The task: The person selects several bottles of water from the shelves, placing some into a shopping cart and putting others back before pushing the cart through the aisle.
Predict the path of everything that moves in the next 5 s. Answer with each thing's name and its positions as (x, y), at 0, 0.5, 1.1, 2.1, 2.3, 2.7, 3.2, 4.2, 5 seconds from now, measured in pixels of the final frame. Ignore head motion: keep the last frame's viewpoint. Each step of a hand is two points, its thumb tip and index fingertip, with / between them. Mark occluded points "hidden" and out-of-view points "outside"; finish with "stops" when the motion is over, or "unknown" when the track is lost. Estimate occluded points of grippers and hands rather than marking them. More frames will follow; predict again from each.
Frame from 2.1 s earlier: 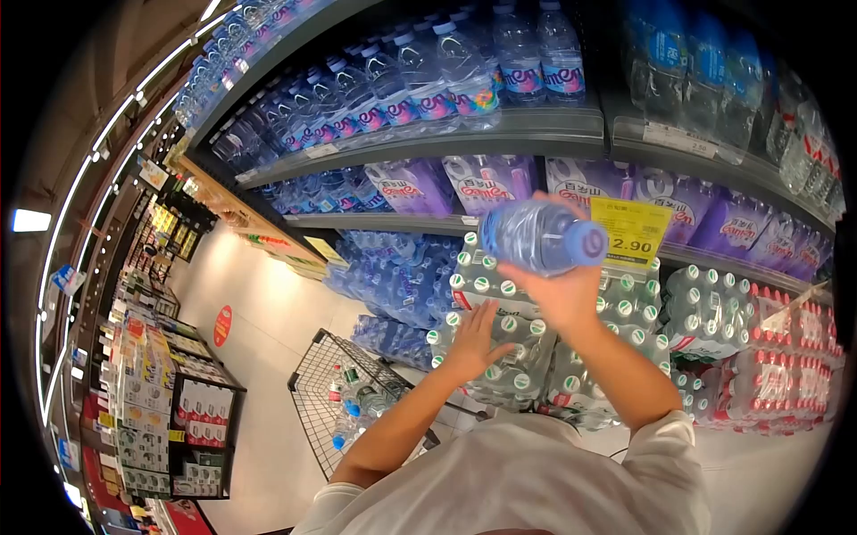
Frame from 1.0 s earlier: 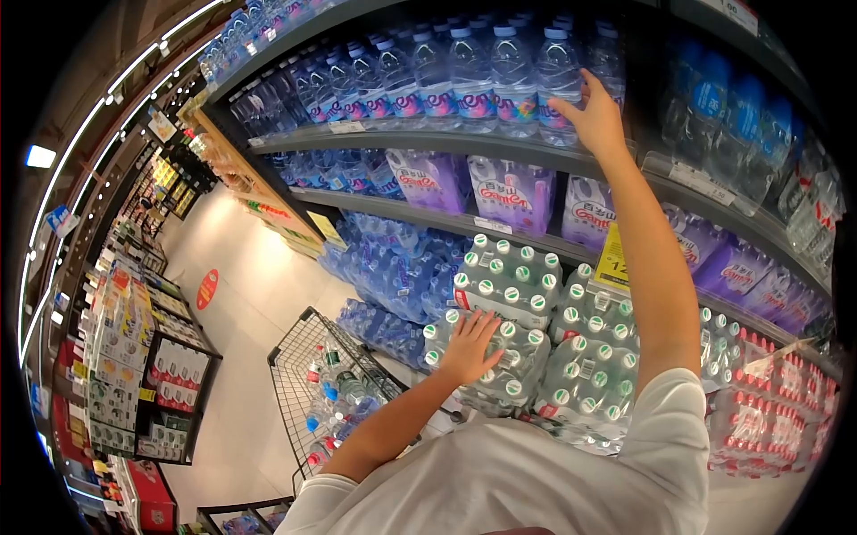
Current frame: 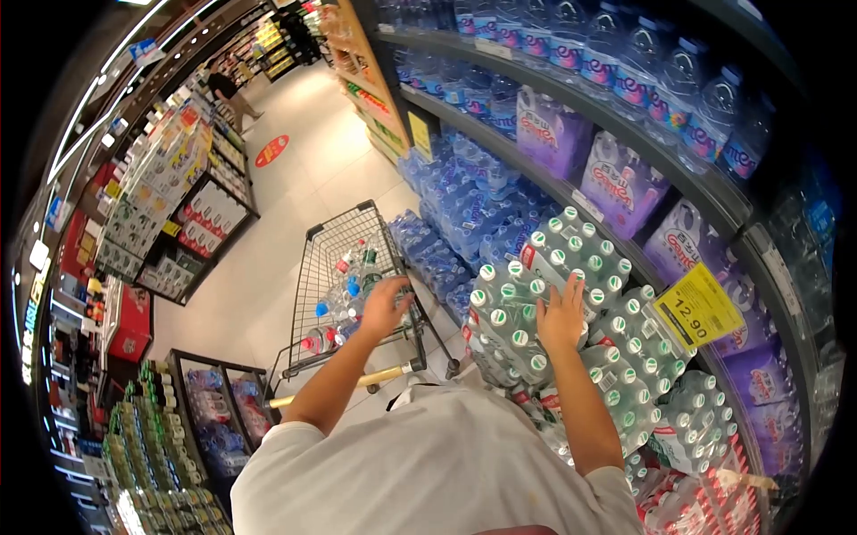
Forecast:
wire shopping cart with yellow handle: (352, 290) (339, 298) (317, 305) (330, 330) (338, 343) (361, 386) (377, 417) (401, 491) outside
left hand: (409, 297)/(406, 284) (365, 357)/(352, 347) (346, 363)/(343, 358) (345, 382)/(343, 377) (353, 396)/(351, 393) (396, 435)/(393, 431) (419, 471)/(417, 466) outside/(407, 532) outside
right hand: (542, 302)/(554, 287) (539, 303)/(550, 287) (383, 391)/(379, 374) (393, 416)/(387, 409) (406, 433)/(397, 425) (450, 474)/(446, 472) (478, 492)/(478, 490) outside outside

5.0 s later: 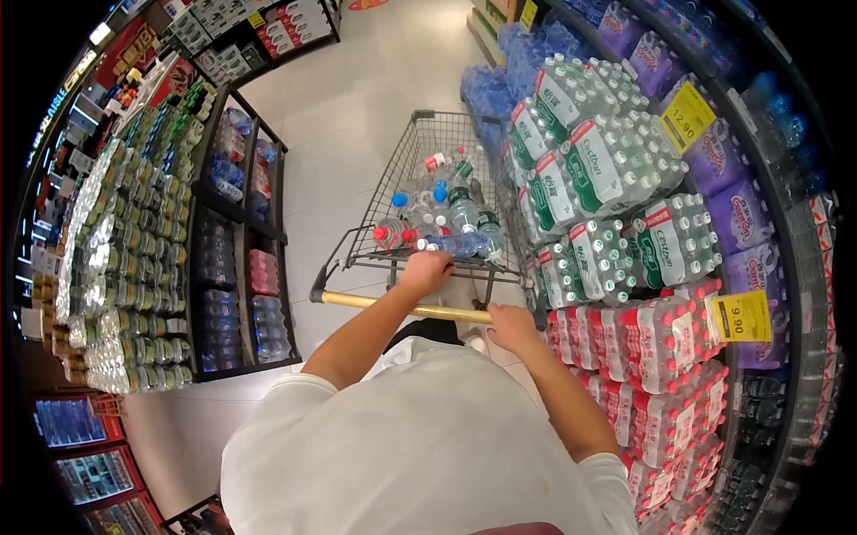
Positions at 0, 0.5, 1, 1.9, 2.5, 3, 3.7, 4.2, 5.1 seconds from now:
wire shopping cart with yellow handle: (433, 210) (469, 217) (478, 216) (451, 199) (457, 189) (516, 185) stops
clear bottle with blue dome cap: (411, 209) (411, 209) (411, 209) (419, 198) (504, 143) (709, 313) (756, 302) (778, 255) (798, 167)
left hand: (453, 270)/(448, 266) (477, 282)/(464, 286) (422, 231)/(420, 216) (413, 204)/(402, 202) (437, 173)/(444, 193) (640, 235)/(634, 252) (743, 305)/(743, 281) (767, 277)/(774, 235) (803, 182)/(802, 147)
right hand: (492, 332)/(492, 313) (528, 349)/(523, 345) (527, 350)/(525, 350) (502, 332)/(497, 333) (505, 318)/(500, 304) (709, 330)/(681, 301) (721, 339)/(717, 321) (723, 324)/(745, 320) (624, 413)/(639, 426)

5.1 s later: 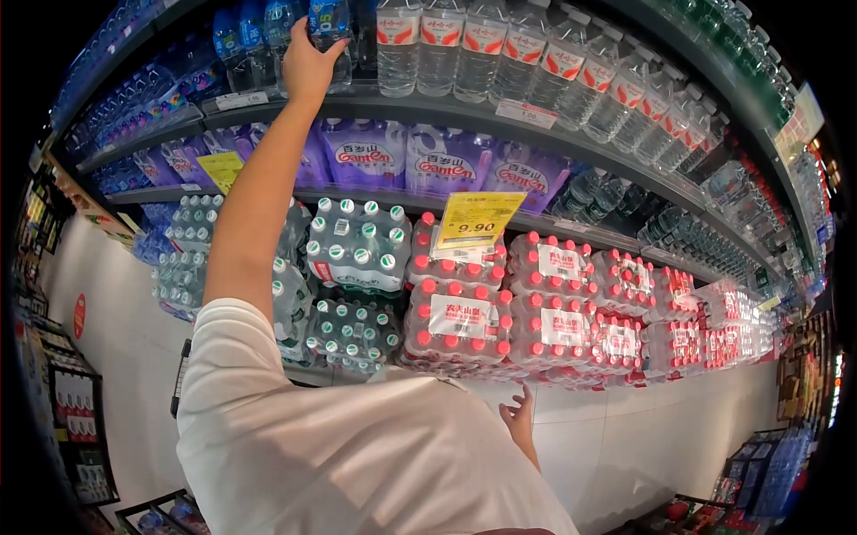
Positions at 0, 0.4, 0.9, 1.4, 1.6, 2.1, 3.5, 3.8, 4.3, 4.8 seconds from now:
wire shopping cart with yellow handle: (181, 381) (181, 381) (181, 381) (181, 381) (181, 381) (253, 491) (215, 486) (217, 468) (222, 440) (225, 440)
left hand: (347, 41)/(302, 21) (346, 50)/(306, 27) (346, 70)/(315, 46) (276, 370)/(266, 365) (308, 427)/(299, 428) (323, 444)/(316, 441) (251, 459)/(254, 458) (258, 438)/(249, 438) (259, 425)/(258, 431) (249, 430)/(257, 439)
right hand: (499, 407)/(526, 387) (497, 408)/(523, 388) (508, 408)/(526, 388) (511, 383)/(508, 377) (489, 386)/(485, 382) (432, 423)/(427, 420) (340, 478)/(357, 468) (341, 484)/(358, 475) (347, 479)/(359, 470) (347, 476)/(357, 468)

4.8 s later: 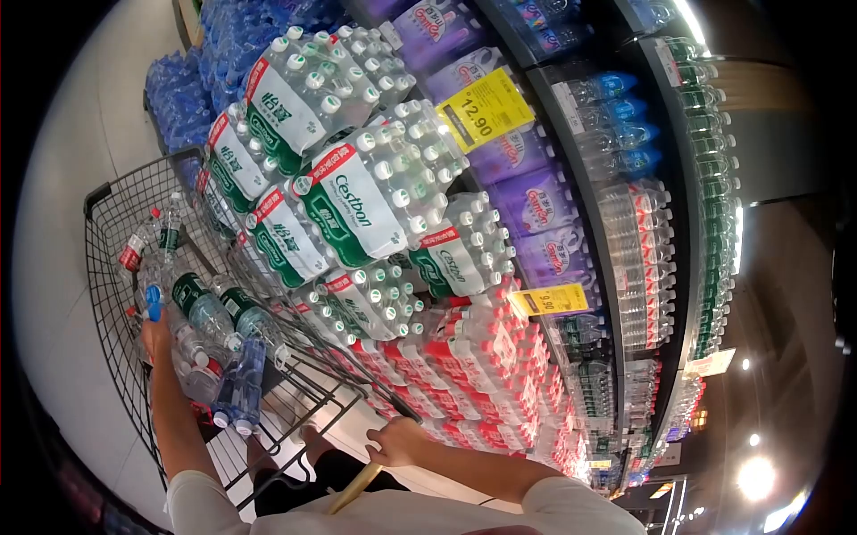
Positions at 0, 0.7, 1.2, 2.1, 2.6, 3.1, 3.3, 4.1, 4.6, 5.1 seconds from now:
wire shopping cart with yellow handle: (214, 321) (295, 421) (545, 320) stops
clear bottle with blue dome cap: (151, 282) (187, 357) (520, 432) (569, 395) (574, 395) (569, 390) (572, 387) (591, 332) (581, 315) (644, 196)
left hand: (163, 306)/(159, 323) (157, 404)/(173, 415) (484, 472)/(446, 460) (611, 300)/(598, 304) (645, 188)/(656, 161) (645, 179)/(665, 152) (649, 181)/(669, 158) (583, 347)/(572, 322) (574, 331)/(573, 302) (647, 218)/(662, 192)
right hand: (370, 448)/(379, 441) (366, 446)/(371, 437) (528, 381)/(527, 396) (569, 418)/(557, 398) (570, 429)/(562, 408) (565, 425)/(554, 404) (568, 421)/(557, 400) (564, 378)/(581, 352) (556, 361)/(578, 337) (527, 408)/(540, 394)

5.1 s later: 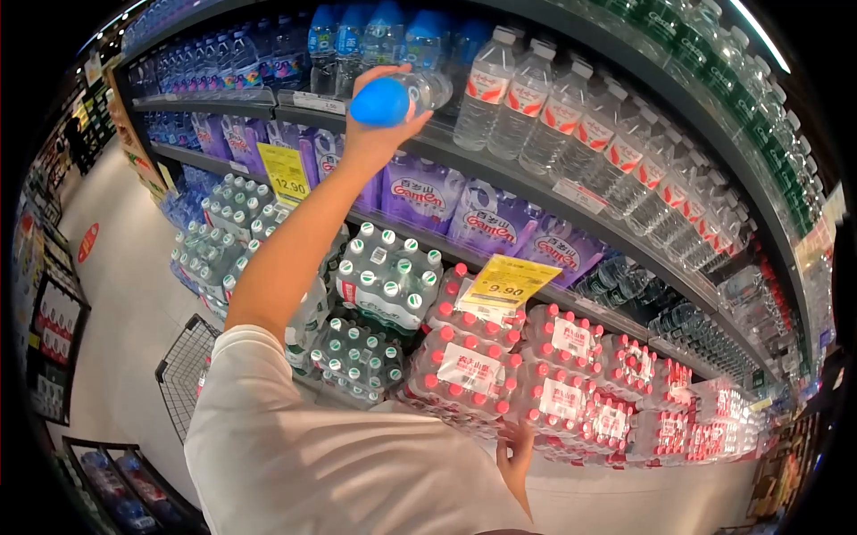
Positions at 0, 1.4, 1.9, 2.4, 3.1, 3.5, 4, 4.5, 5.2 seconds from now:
wire shopping cart with yellow handle: (189, 374) (189, 374) (189, 374) (189, 374) (189, 374) (245, 457) (230, 480) (224, 499) (251, 483)
clear bottle with blue dome cap: (400, 98) (443, 73) (448, 73) stops
left hand: (430, 117)/(394, 70) (447, 107)/(432, 86) (461, 107)/(455, 58) (450, 132)/(445, 99) (327, 356)/(319, 340) (310, 453)/(306, 453) (315, 457)/(312, 456) (282, 499)/(263, 484) (273, 503)/(266, 496)
right hand: (500, 441)/(517, 420) (493, 452)/(494, 440) (496, 455)/(498, 442) (506, 455)/(506, 445) (508, 460)/(507, 450) (491, 474)/(488, 464) (446, 500)/(441, 491) outside outside

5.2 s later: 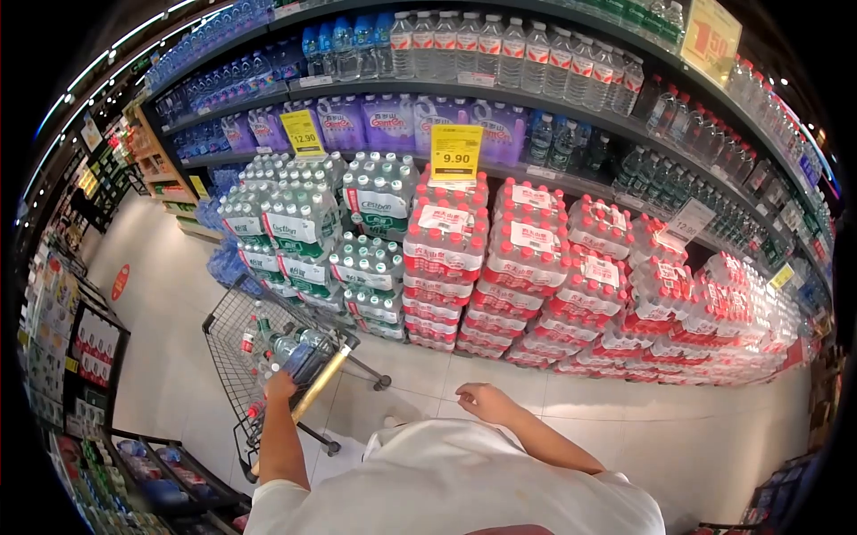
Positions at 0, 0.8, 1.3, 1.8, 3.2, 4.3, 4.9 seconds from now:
wire shopping cart with yellow handle: (272, 354) (322, 361) (334, 345) (357, 335) (432, 362) (473, 403) (507, 370)
left hand: (291, 384)/(286, 380) (349, 390)/(345, 382) (405, 380)/(388, 370) (418, 362)/(410, 374) (475, 371)/(469, 372) (521, 404)/(510, 410) (538, 413)/(532, 426)
right hand: (461, 402)/(460, 394) (512, 399)/(506, 395) (497, 376)/(497, 370) (480, 356)/(475, 350) (526, 322)/(524, 302) (562, 358)/(559, 354) (573, 366)/(570, 361)

